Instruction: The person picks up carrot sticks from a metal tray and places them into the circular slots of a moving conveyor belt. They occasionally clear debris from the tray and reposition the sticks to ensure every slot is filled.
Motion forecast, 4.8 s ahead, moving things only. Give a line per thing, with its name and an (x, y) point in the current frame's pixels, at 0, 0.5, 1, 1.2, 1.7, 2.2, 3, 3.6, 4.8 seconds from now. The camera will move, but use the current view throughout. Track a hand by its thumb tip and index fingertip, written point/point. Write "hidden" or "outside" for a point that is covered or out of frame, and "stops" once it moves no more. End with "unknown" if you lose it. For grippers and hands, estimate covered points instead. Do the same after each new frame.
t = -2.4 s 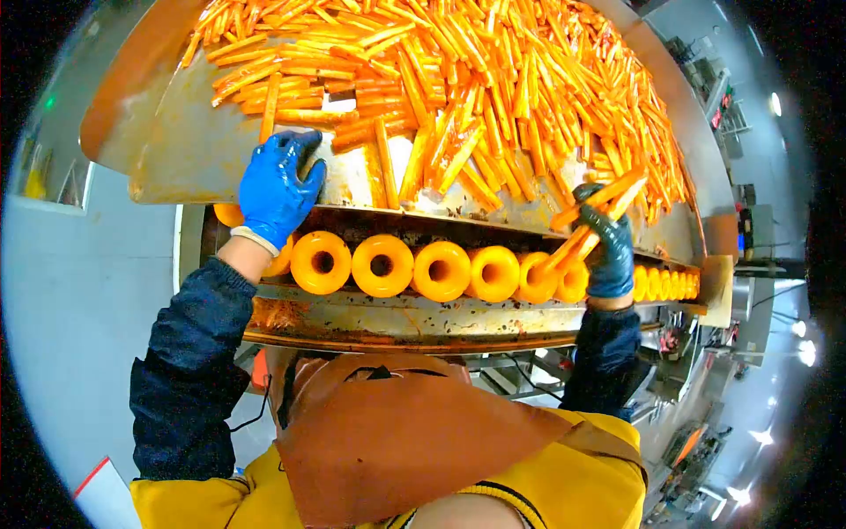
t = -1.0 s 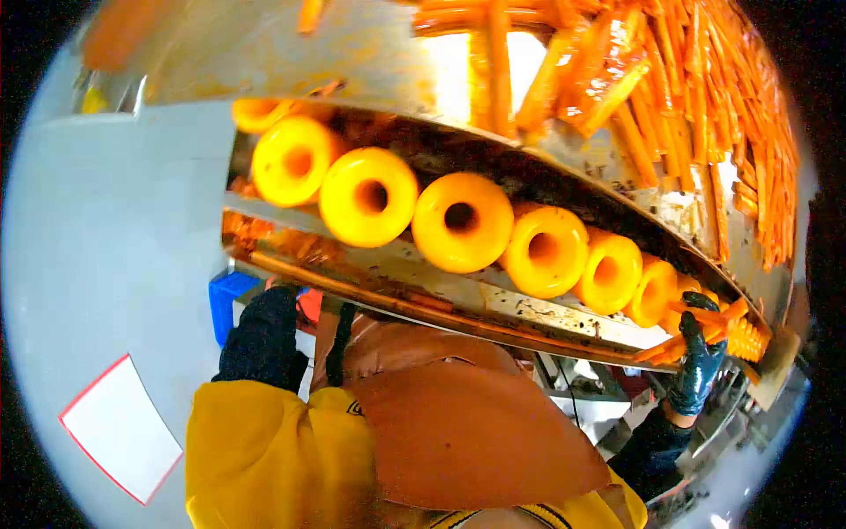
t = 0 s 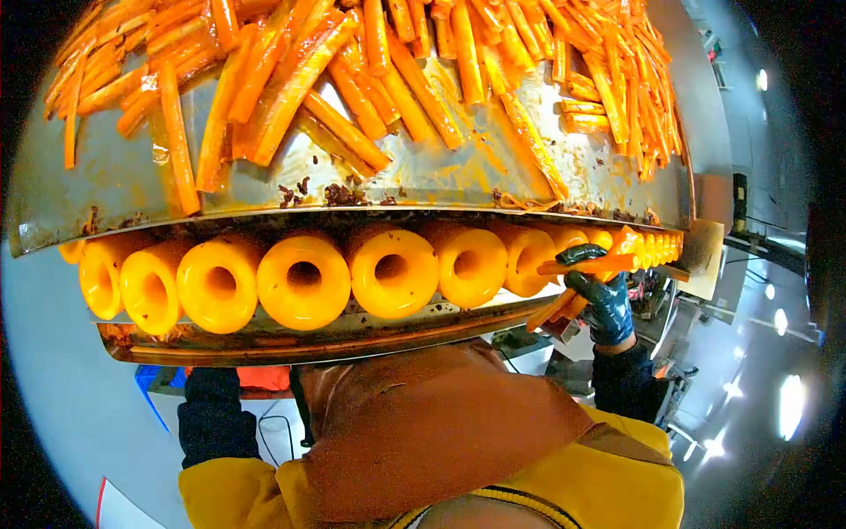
bunch of carrot sticks: (586, 276) (577, 271) (624, 275) (613, 271) hidden hidden hidden hidden hidden
bunch of carrot sticks: hidden hidden hidden hidden (593, 129) (656, 289) (648, 264) hidden hidden
bunch of carrot sticks: hidden hidden hidden hidden hidden (541, 83) (612, 278) hidden hidden
bunch of carrot sticks: hidden hidden hidden hidden hidden hidden hidden (634, 136) (618, 99)
red plastic stool: (262, 378) (263, 380) (259, 380) (237, 380) stops
left hand: (225, 318)/(211, 301) (236, 325)/(222, 309) (255, 323)/(239, 306) (274, 360)/(260, 336) (401, 218)/(424, 166) (533, 76)/(555, 67) (615, 280)/(616, 257) (551, 159)/(582, 109) (602, 118)/(578, 90)
right hand: (568, 282)/(564, 263) (561, 271)/(563, 251) (599, 257)/(609, 238) (590, 250)/(589, 237) (588, 144)/(585, 122) (664, 280)/(662, 269) (646, 267)/(642, 256) (596, 259)/(598, 241) (642, 130)/(638, 129)

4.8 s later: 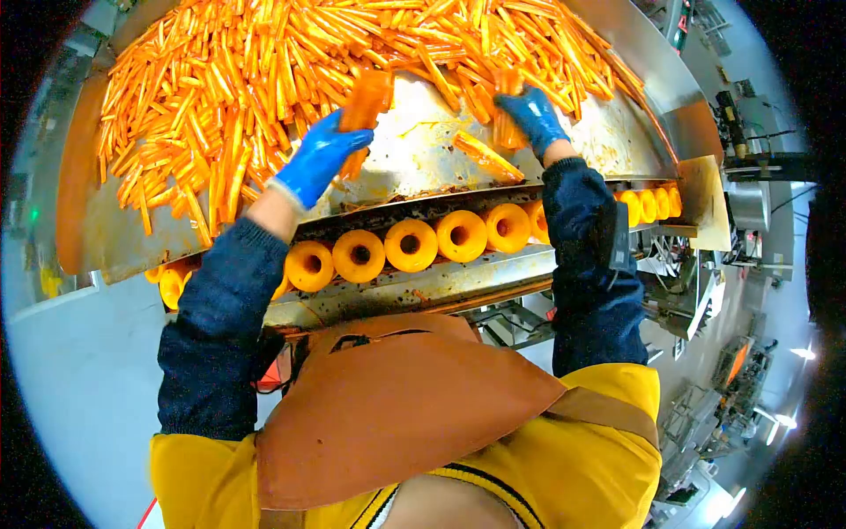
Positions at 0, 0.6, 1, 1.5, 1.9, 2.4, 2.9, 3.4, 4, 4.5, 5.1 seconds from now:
bunch of carrot sticks: (362, 116) (355, 221) (357, 231) (289, 286) (259, 288) (277, 277) (262, 266) hidden hidden hidden hidden
bunch of carrot sticks: (508, 108) (563, 189) (508, 226) (454, 226) (429, 245) (327, 258) (351, 259) hidden hidden hidden hidden
bunch of carrot sticks: hidden hidden hidden hidden hidden hidden (217, 199) (207, 185) (176, 220) (172, 244) (235, 278)
bunch of carrot sticks: hidden hidden hidden hidden hidden hidden hidden (251, 155) (280, 154) (392, 239) (406, 263)
left hand: (369, 132)/(368, 117) (381, 247)/(379, 230) (373, 250)/(371, 232) (300, 286)/(305, 268) (275, 286)/(279, 260) (303, 290)/(311, 273) (289, 263)/(288, 245) (225, 190)/(202, 170) (182, 235)/(190, 223) (181, 248)/(189, 230) (258, 293)/(259, 278)
right hand: (495, 98)/(508, 97) (549, 185)/(552, 171) (496, 224)/(501, 216) (437, 225)/(438, 214) (401, 237)/(400, 221) (324, 271)/(325, 258) (346, 268)/(346, 247) (243, 185)/(268, 151) (285, 180)/(297, 151) (375, 243)/(388, 225) (380, 279)/(395, 260)

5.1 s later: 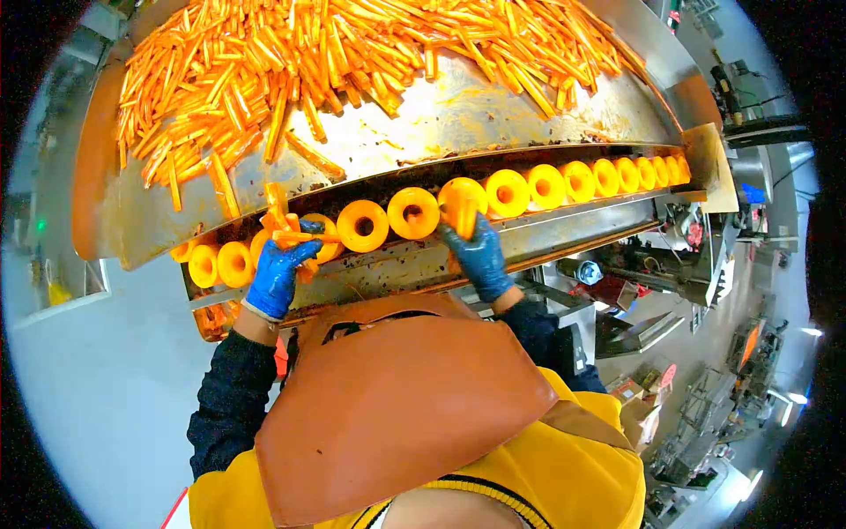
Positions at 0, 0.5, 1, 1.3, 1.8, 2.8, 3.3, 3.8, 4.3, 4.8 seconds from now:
bunch of carrot sticks: (290, 233) (268, 252) (257, 271) (259, 258) (304, 246) (269, 247) hidden hidden hidden hidden
bunch of carrot sticks: (461, 214) (432, 192) (410, 193) (425, 194) hidden hidden hidden hidden hidden hidden
large pile of carrot sticks: (357, 56) (357, 56) (357, 56) (357, 56) (357, 56) (357, 56) (357, 56) (357, 56) (299, 40) (294, 49)
left hand: (315, 246)/(315, 233) (294, 260)/(294, 249) (281, 277)/(281, 267) (284, 262)/(281, 247) (319, 266)/(328, 255) (279, 248)/(274, 227) (206, 262)/(197, 248) (162, 184)/(157, 168) (257, 45)/(252, 31) (197, 26)/(192, 14)
right hand: (438, 231)/(449, 213) (418, 202)/(420, 187) (392, 205)/(391, 196) (397, 191)/(392, 172) (323, 246)/(315, 223) (341, 214)/(341, 199) (281, 228)/(274, 209) (350, 74)/(356, 56) (304, 24)/(334, 7) outside

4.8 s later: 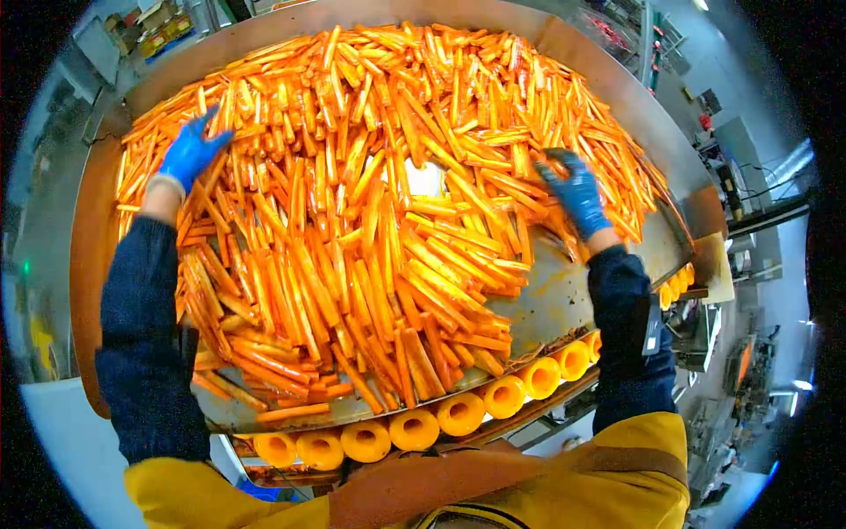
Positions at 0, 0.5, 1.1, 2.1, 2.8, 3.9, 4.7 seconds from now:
large pile of carrot sticks: (370, 205) (374, 254) (479, 310) stops
red plastic stool: hidden hidden hidden (329, 483) (356, 475) (380, 478) hidden
left hand: (226, 133)/(216, 108) (311, 167)/(303, 129) (173, 327)/(160, 289) (300, 486)/(299, 484) (335, 468)/(334, 465) (349, 467)/(350, 464) (360, 469)/(362, 465)
right hand: (538, 166)/(546, 149) (441, 191)/(438, 156) (478, 319)/(470, 291) (543, 266)/(534, 240) (529, 316)/(530, 291) (607, 311)/(607, 289) (427, 347)/(439, 317)

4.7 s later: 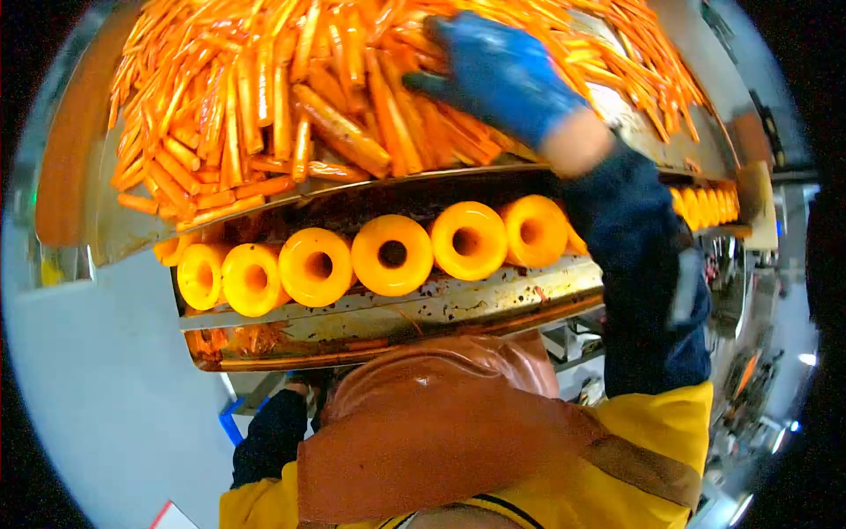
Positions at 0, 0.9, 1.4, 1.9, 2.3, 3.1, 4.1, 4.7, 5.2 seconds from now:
bunch of carrot sticks: (430, 73) (680, 230) hidden hidden hidden hidden hidden hidden hidden
bunch of carrot sticks: hidden (548, 116) (573, 60) (587, 215) (615, 182) (615, 201) hidden hidden hidden
bunch of carrot sticks: hidden (697, 124) (697, 124) (661, 110) (702, 150) (682, 227) hidden hidden hidden
bunch of carrot sticks: hidden hidden hidden hidden hidden hidden (515, 81) (512, 35) (437, 230)
bunch of carrot sticks: hidden hidden hidden hidden hidden hidden (556, 69) (671, 181) (570, 231)
left hand: (332, 372)/(337, 367) (545, 130)/(574, 99) (581, 20)/outside (606, 210)/(603, 200) (628, 181)/(623, 170) (625, 218)/(625, 190) (517, 132)/(536, 90) (548, 63)/(540, 52) (467, 242)/(475, 222)
right hand: (422, 76)/(444, 46) (681, 211)/(678, 203) (679, 165)/(681, 154) (650, 102)/(653, 98) (695, 137)/(692, 140) (676, 216)/(677, 211) (551, 82)/(560, 64) (661, 169)/(654, 157) (554, 220)/(570, 199)

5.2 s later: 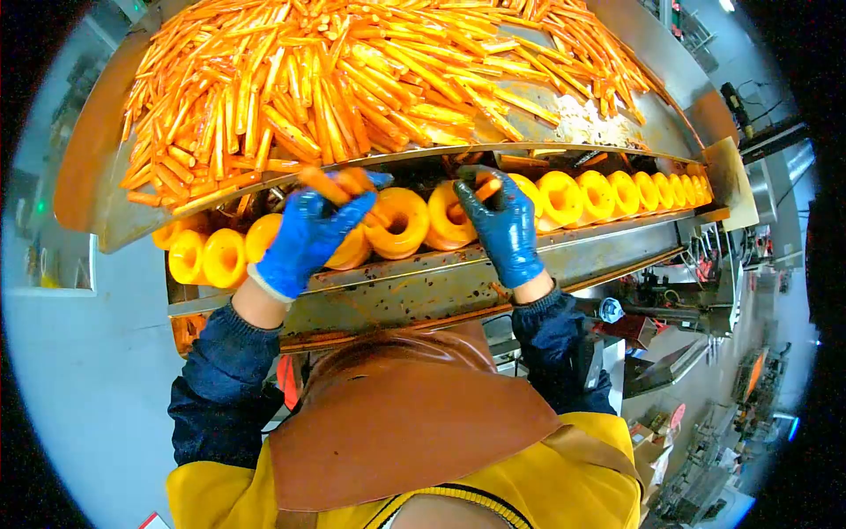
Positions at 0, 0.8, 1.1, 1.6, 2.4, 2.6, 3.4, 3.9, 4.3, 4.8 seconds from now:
bunch of carrot sticks: hidden hidden (363, 94) (233, 105) (257, 207) (250, 243) hidden hidden hidden hidden
bunch of carrot sticks: hidden (460, 90) (478, 104) (562, 119) (306, 207) (320, 231) hidden hidden hidden hidden
bunch of carrot sticks: hidden hidden hidden hidden hidden hidden (417, 110) (247, 202) (211, 211) hidden
left hand: (367, 200)/(375, 186) (307, 110)/(346, 71) (345, 100)/(363, 78) (223, 172)/(233, 146) (261, 246)/(251, 230) (274, 258)/(271, 233) (202, 155)/(190, 134) stops
right hand: (458, 188)/(474, 171) (454, 104)/(471, 80) (470, 106)/(483, 88) (533, 110)/(524, 100) (331, 210)/(327, 188) (314, 238)/(319, 219) (389, 128)/(394, 124) (229, 230)/(237, 226) (188, 234)/(194, 230) (338, 117)/(354, 94)

